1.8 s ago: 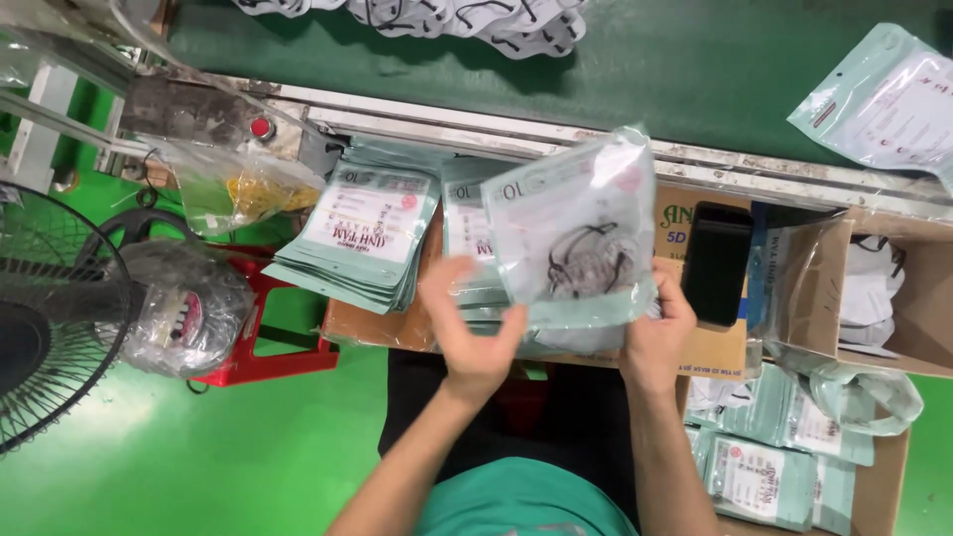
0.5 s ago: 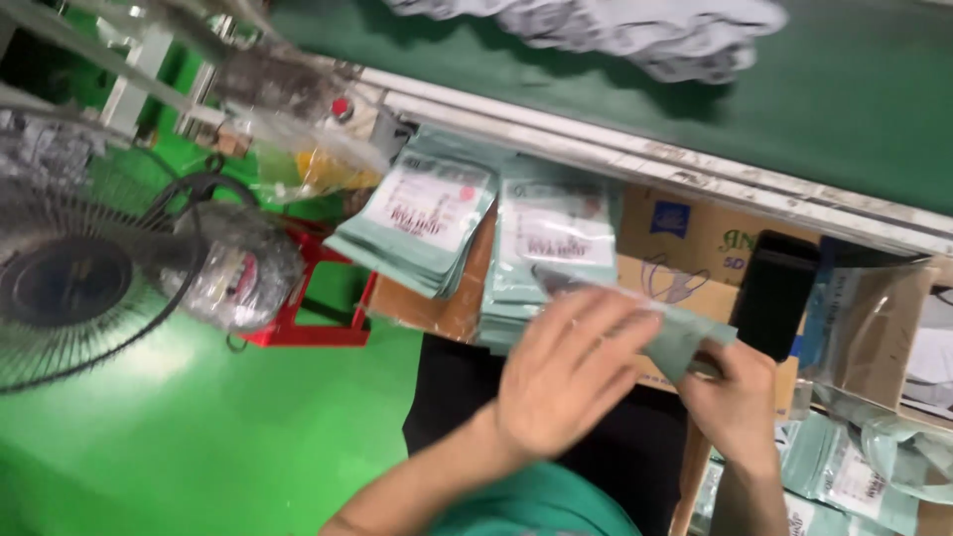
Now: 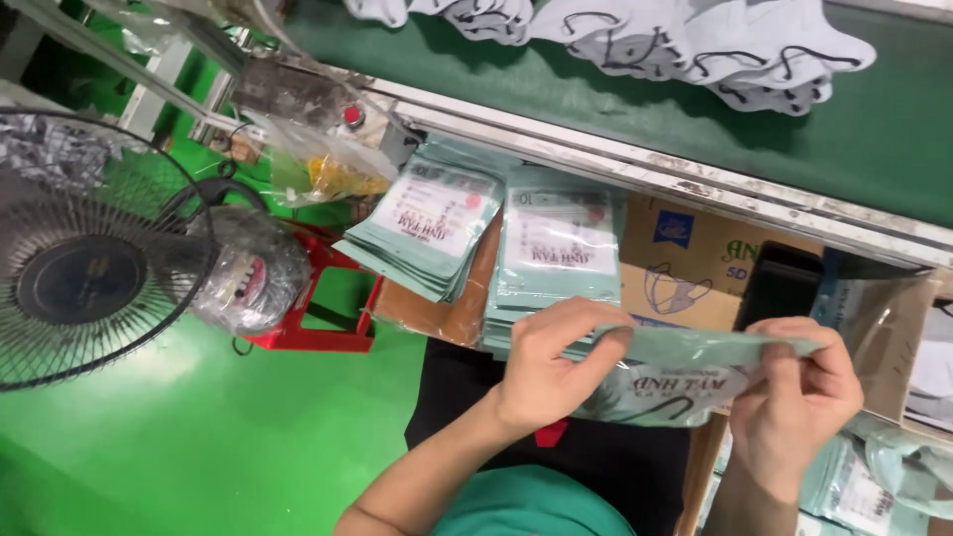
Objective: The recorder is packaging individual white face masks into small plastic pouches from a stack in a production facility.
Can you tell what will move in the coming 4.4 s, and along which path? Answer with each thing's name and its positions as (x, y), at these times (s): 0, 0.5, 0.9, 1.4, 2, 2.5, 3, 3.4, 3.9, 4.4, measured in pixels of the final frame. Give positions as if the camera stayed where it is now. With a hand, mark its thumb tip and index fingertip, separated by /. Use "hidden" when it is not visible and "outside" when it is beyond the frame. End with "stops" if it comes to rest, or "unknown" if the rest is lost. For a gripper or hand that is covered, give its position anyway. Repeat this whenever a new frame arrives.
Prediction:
mint-green mask pouch: (685, 375) (748, 353) outside outside stops
mint-green mask pouch: (558, 246) (558, 246) (558, 246) (558, 246) (558, 246) (568, 228) (572, 232) (632, 244) (608, 210) (607, 212)
bundle of white face masks: (782, 52) (782, 52) (782, 52) (837, 291) (698, 315) (739, 314) (608, 311) (651, 301) (625, 281) (624, 268)
left hand: (622, 334)/(624, 321) (676, 334)/(682, 321) (773, 157)/(831, 69) (810, 274)/(858, 267) (664, 334)/(689, 243) (592, 292)/(595, 283) (585, 298)/(593, 286) (642, 308)/(651, 291) (625, 292)/(619, 268) (616, 302)/(617, 269)
right hand: (780, 343)/(781, 341) (746, 334)/(749, 337) outside (842, 307)/(926, 247) (676, 336)/(763, 269) (757, 320)/(753, 315) (641, 299)/(654, 280) (669, 303)/(690, 295) (678, 309)/(689, 288) (659, 325)/(652, 310)

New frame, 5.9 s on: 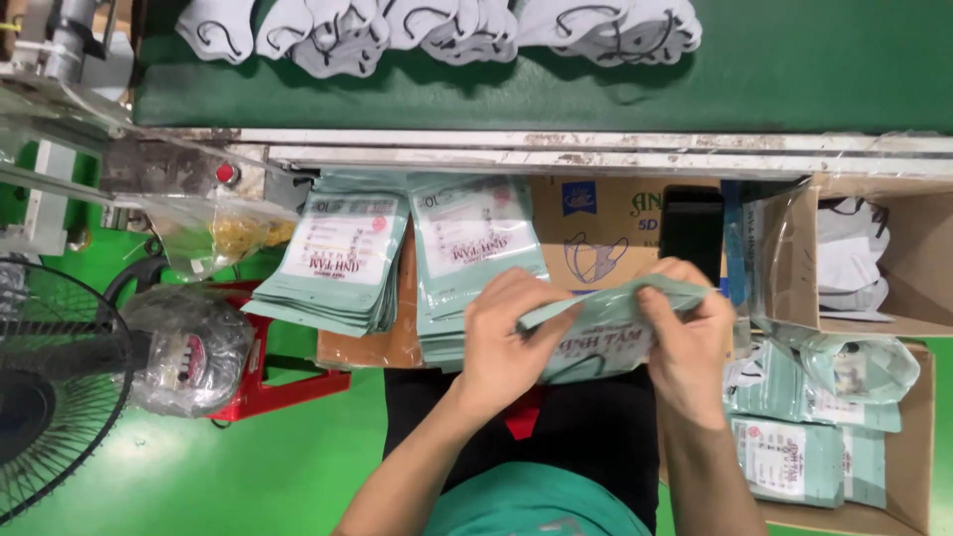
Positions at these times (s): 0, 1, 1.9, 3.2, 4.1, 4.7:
mint-green mask pouch: (603, 328) (885, 55) (885, 55) (885, 55) hidden hidden
mint-green mask pouch: (474, 238) (474, 238) (474, 238) (515, 236) (587, 316) (575, 352)
bundle of white face masks: (610, 30) (669, 300) (646, 284) (517, 285) (549, 336) (575, 376)
left hand: (575, 307)/(577, 288) (639, 328)/(640, 228) (534, 302)/(535, 281) (499, 298)/(490, 269) (567, 335)/(565, 298) (527, 305)/(530, 302)
right hand: (643, 293)/(650, 300) (666, 316)/(678, 264) (672, 292)/(673, 267) (560, 284)/(569, 265) (593, 330)/(598, 301) (653, 294)/(654, 293)

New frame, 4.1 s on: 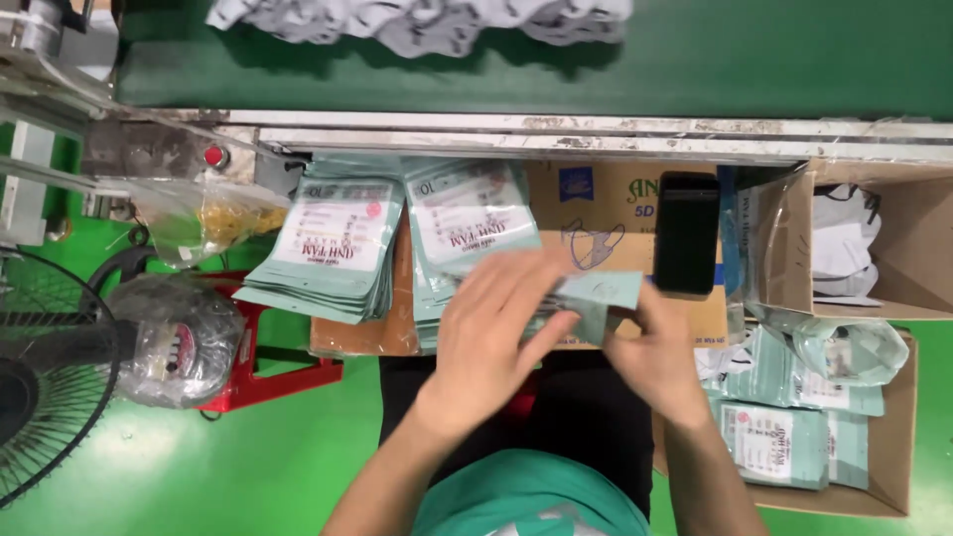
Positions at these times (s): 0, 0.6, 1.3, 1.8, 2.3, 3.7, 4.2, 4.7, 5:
mint-green mask pouch: (588, 301) (577, 336) (587, 316) (695, 269) (816, 59) stops
bundle of white face masks: (550, 320) (575, 360) (583, 343) (695, 279) (932, 23) hidden hidden hidden hidden
bundle of white face masks: (558, 18) (558, 18) (558, 18) (558, 18) outside (658, 306) (631, 285) (602, 325) (609, 317)
left hand: (571, 316)/(570, 278) (529, 287)/(532, 283) (581, 296)/(578, 297) (697, 232)/(696, 214) (593, 36)/outside (641, 318)/(658, 269) (621, 330)/(611, 248) (615, 343)/(599, 263) (604, 327)/(589, 259)
right hand: (594, 315)/(599, 285) (655, 279)/(656, 278) (630, 293)/(628, 293) (737, 244)/(741, 235) outside (650, 331)/(713, 243) (668, 241)/(677, 218) unknown

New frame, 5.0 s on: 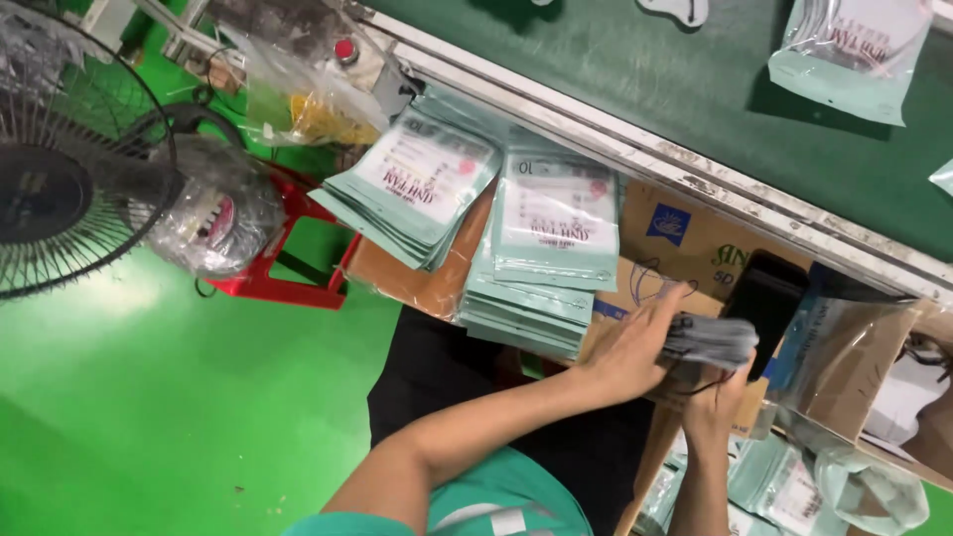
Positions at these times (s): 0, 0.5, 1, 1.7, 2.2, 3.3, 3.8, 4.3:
mint-green mask pouch: (557, 220) (553, 201) (579, 208) (597, 192) (641, 246) (675, 356) (815, 293) outside
bundle of white face masks: (707, 342) (651, 290) (610, 294) (625, 252) (646, 249) (691, 378) (881, 245) outside
left hand: (663, 348)/(678, 278) (543, 269)/(549, 261) (588, 255)/(594, 244) (616, 275)/(602, 242) (648, 393)/(637, 396) (670, 312)/(670, 308) (702, 246)/(722, 175) outside
right hand: (709, 345)/(716, 329) (679, 291)/(683, 273) (629, 284)/(639, 268) (668, 297)/(677, 271) (657, 321)/(663, 300) (749, 345)/(750, 348) (853, 292)/(877, 294) (738, 271)/(764, 235)

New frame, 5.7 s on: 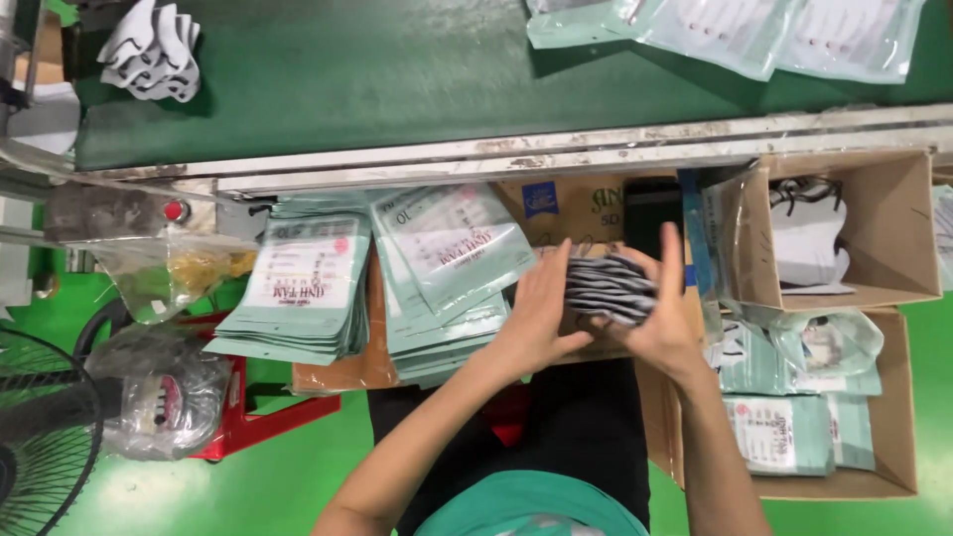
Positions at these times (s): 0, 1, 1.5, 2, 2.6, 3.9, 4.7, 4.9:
mint-green mask pouch: (453, 247) (448, 240) (447, 234) (440, 244) (457, 255) (520, 236) (561, 371) (585, 374)
bundle of white face masks: (610, 287) (543, 280) (554, 269) (569, 258) (528, 309) (520, 233) (557, 392) (586, 390)
left hand: (593, 336)/(564, 236) (483, 284)/(487, 269) (471, 278)/(474, 264) (455, 301)/(461, 290) (476, 293)/(467, 290) (578, 370)/(582, 363) (497, 331)/(505, 320) (533, 346)/(534, 338)
right hand: (606, 314)/(685, 225) (578, 259)/(570, 237) (583, 252)/(567, 242) (594, 241)/(576, 228) (540, 288)/(540, 273) (575, 301)/(569, 287) (639, 310)/(638, 313) (629, 326)/(630, 320)

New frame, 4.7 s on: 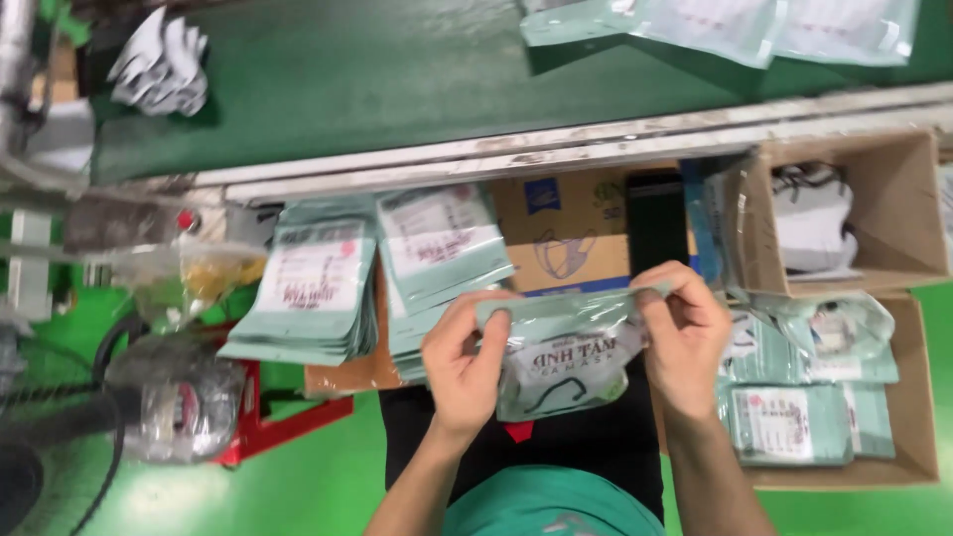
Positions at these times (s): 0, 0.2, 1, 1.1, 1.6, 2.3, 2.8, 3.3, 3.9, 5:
mint-green mask pouch: (566, 351) (579, 355) (619, 334) (632, 345) (625, 343) (602, 66) stops
bundle of white face masks: (563, 372) (579, 371) (610, 352) (625, 368) (620, 238) (614, 68) stops
bundle of white face masks: (812, 219) (812, 219) (812, 219) (812, 219) (812, 219) (791, 236) (799, 278) (622, 298) (615, 294) (602, 291)
left hand: (502, 316)/(509, 305) (537, 330)/(538, 321) (580, 325)/(584, 316) (596, 332)/(598, 325) (634, 341)/(640, 328) (622, 280)/(621, 213) (684, 339)/(671, 224) (585, 325)/(593, 261) (584, 314)/(578, 259) (560, 291)/(581, 284)
right hand: (642, 291)/(640, 293) (632, 307)/(632, 301) (666, 333)/(670, 333) (670, 330)/(674, 333) (659, 344)/(670, 329) (781, 241)/(850, 225) (788, 317)/(824, 280) (635, 333)/(665, 243) (632, 335)/(664, 247) (656, 303)/(654, 281)

